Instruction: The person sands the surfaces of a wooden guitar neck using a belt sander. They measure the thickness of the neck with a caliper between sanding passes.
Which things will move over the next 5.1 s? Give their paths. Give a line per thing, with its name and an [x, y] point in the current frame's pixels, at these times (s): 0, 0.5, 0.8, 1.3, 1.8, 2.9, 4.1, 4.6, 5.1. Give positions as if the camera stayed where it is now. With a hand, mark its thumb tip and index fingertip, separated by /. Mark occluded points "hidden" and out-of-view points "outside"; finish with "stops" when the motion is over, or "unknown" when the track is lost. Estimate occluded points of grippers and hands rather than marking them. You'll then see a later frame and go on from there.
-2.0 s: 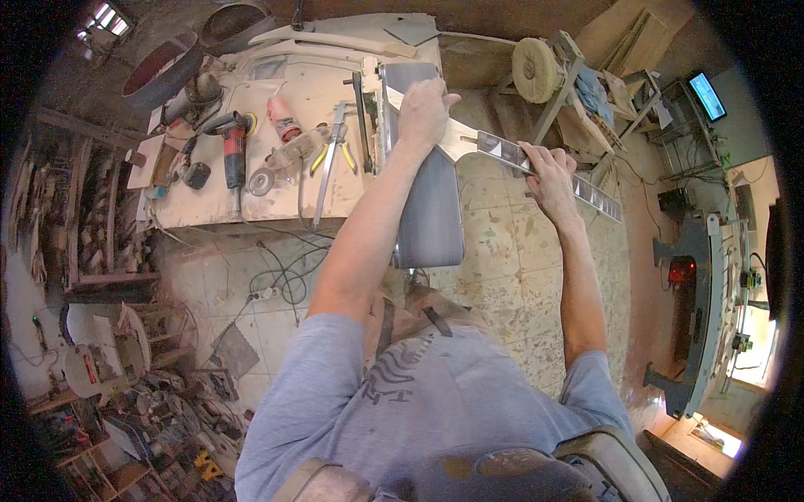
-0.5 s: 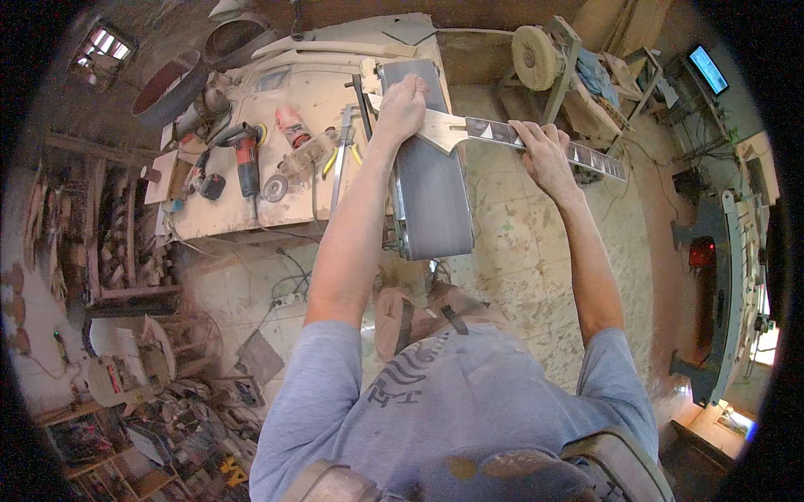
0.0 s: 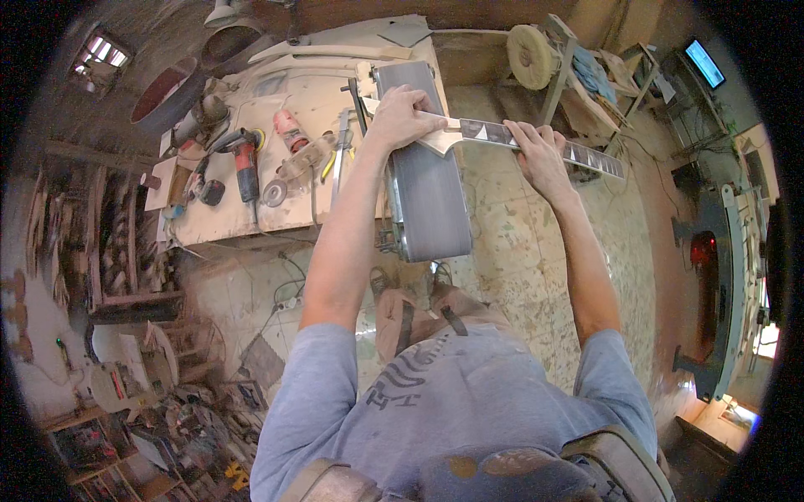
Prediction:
wooden guitar neck: [495, 132] [494, 129] [496, 134] [507, 150] [504, 150] [413, 238] [267, 292] [258, 290] [248, 291]
long metal caliper: [339, 157] [339, 157] [339, 157] [339, 157] [339, 157] [339, 157] [350, 166] [360, 146] [265, 175]
left hand: [444, 123]/[423, 111] [441, 122]/[423, 112] [442, 125]/[424, 115] [455, 130]/[443, 117] [452, 130]/[440, 115] [325, 253]/[331, 251] [275, 352]/[271, 338] [264, 352]/[261, 342] [242, 350]/[242, 339]
right hand: [525, 153]/[511, 121] [522, 147]/[509, 119] [524, 154]/[511, 125] [538, 176]/[525, 143] [532, 174]/[523, 141] [416, 286]/[421, 243] [352, 166]/[373, 154] [358, 155]/[376, 151] [289, 184]/[292, 190]

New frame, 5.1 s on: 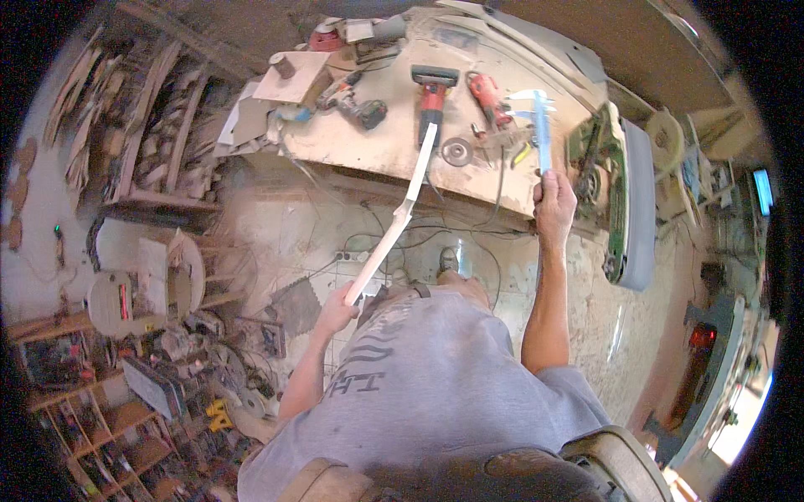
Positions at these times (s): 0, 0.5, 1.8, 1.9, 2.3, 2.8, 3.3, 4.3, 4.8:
wooden guitar neck: [387, 243] [381, 280] [379, 294] [380, 293] [388, 292] [391, 285] [389, 284] stops
long metal caliper: [545, 157] [547, 243] [542, 262] [544, 263] [540, 269] [498, 283] [497, 287] [501, 283] [523, 272]
left hand: [358, 309]/[358, 296] [330, 319]/[337, 304] [333, 322]/[338, 308] [335, 322]/[339, 308] [339, 321]/[341, 308] [335, 322]/[344, 310] [338, 322]/[344, 309] [338, 316]/[342, 300] [334, 320]/[329, 306]
right hand: [547, 173]/[536, 177] [529, 231]/[545, 215] [523, 251]/[538, 251] [523, 253]/[539, 254] [526, 263]/[541, 247] [483, 285]/[496, 257] [479, 284]/[493, 262] [480, 272]/[498, 260] [510, 263]/[527, 241]

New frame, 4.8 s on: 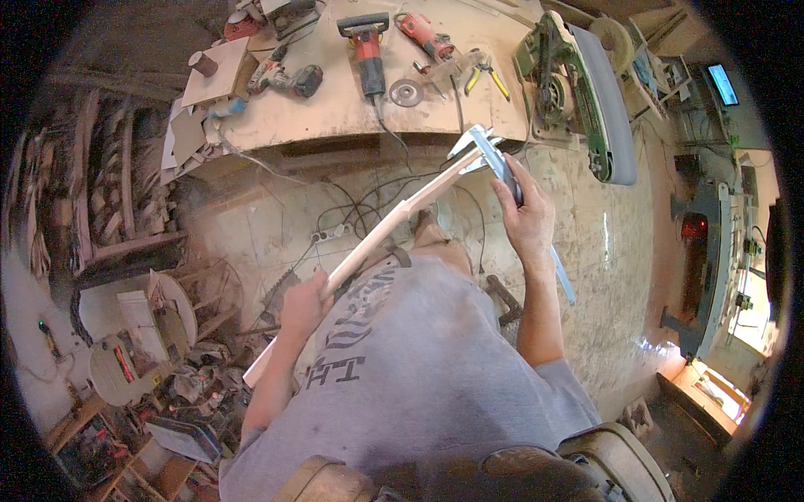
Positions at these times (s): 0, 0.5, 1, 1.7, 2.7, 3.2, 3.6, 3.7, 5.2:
wooden guitar neck: [373, 238] [377, 228] [378, 228] [386, 228] [388, 231] [384, 235] [385, 233] [386, 231] [386, 224]
long metal caliper: [514, 190] [512, 197] [520, 197] [525, 201] [526, 201] [510, 209] [483, 213] [485, 215] [484, 208]
right hand: [498, 182]/[509, 155] [500, 186]/[510, 162] [508, 186]/[520, 165] [515, 189]/[528, 177] [516, 194]/[530, 183] [498, 201]/[512, 186] [471, 208]/[483, 190] [469, 207]/[482, 192] [468, 196]/[483, 190]

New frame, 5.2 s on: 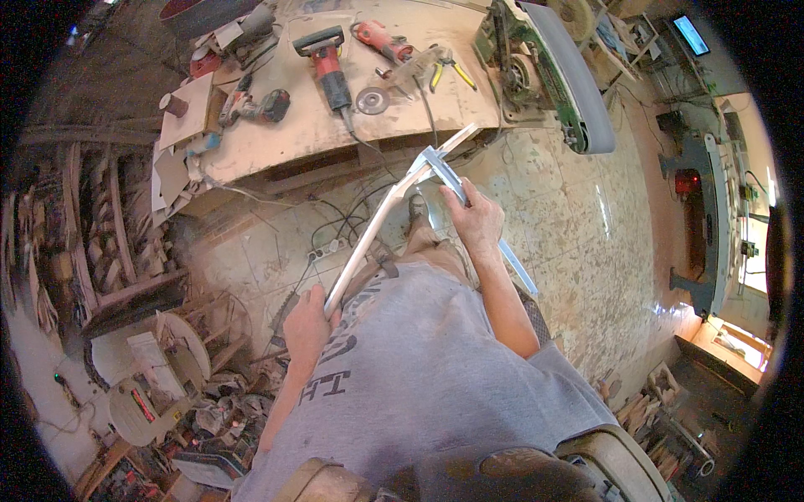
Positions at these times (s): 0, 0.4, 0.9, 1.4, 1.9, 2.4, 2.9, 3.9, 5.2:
wooden guitar neck: [371, 232] [363, 220] [370, 173] [407, 122] [600, 163] [642, 138] [614, 102] [591, 64] [598, 70]
long metal caliper: [465, 201] [492, 158] [473, 104] [462, 76] stops
left hand: [335, 313]/[319, 300] [331, 299]/[316, 287] [353, 242]/[348, 236] [389, 192]/[392, 182] [503, 129]/[499, 124] [614, 49]/[600, 43] [581, 55]/[564, 56] [553, 26]/[540, 28] [570, 35]/[548, 34]
right hand: [446, 191]/[461, 183] [480, 149]/[488, 144] [467, 86]/[469, 85] [428, 100]/[398, 85] [595, 166]/[605, 125] [625, 140]/[633, 108] [604, 112]/[601, 81] [592, 67]/[587, 57] [600, 73]/[596, 65]

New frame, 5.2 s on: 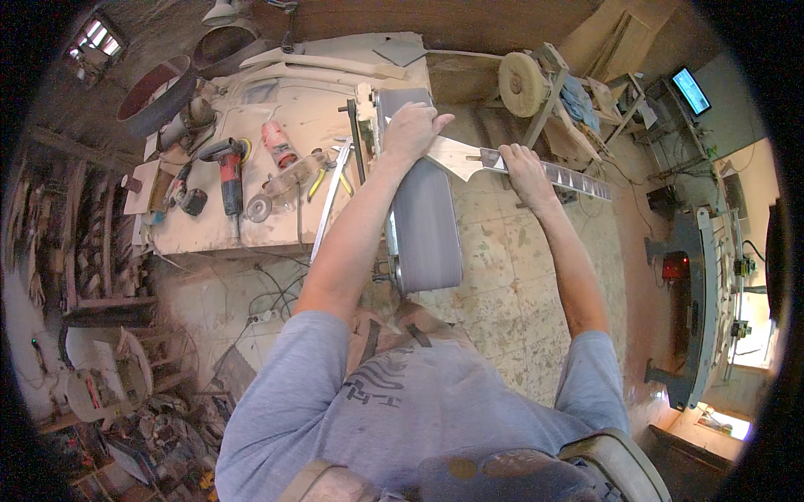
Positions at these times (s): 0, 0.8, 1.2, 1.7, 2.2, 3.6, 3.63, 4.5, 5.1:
wooden guitar neck: [500, 161] [488, 160] [490, 154] [490, 143] [471, 135] [507, 178] [507, 178] [497, 155] [496, 143]
left hand: [452, 120]/[429, 124] [436, 113]/[414, 119] [437, 111]/[419, 117] [433, 110]/[415, 117] [406, 107]/[387, 119] [471, 122]/[451, 121] [471, 122]/[451, 121] [451, 116]/[425, 113] [443, 114]/[420, 111]
right hand: [508, 163]/[503, 152] [497, 162]/[492, 152] [500, 158]/[496, 148] [499, 144]/[493, 134] [478, 138]/[471, 129] [516, 189]/[513, 176] [517, 188]/[513, 175] [508, 161]/[496, 139] [509, 149]/[493, 127]

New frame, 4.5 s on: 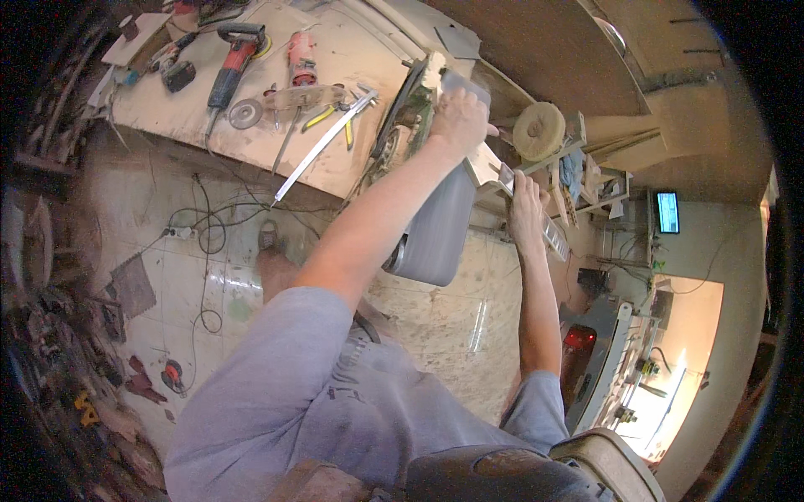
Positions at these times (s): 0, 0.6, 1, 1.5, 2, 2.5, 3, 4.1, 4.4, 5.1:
wooden guitar neck: [513, 184] [516, 174] [507, 163] [512, 171] [508, 166] [499, 165] [507, 191] [517, 202] [517, 193] [513, 176]
left hand: [496, 131]/[473, 113] [490, 124]/[469, 109] [479, 111]/[461, 96] [484, 121]/[470, 105] [476, 117]/[461, 104] [468, 109]/[457, 96] [489, 128]/[481, 114] [501, 138]/[492, 129] [492, 129]/[483, 120] [483, 119]/[471, 110]
right hand: [516, 193]/[517, 171] [520, 184]/[519, 159] [512, 173]/[512, 151] [518, 180]/[517, 160] [515, 175]/[515, 155] [506, 179]/[508, 161] [511, 206]/[517, 187] [519, 226]/[525, 195] [519, 212]/[523, 183] [518, 186]/[520, 168]

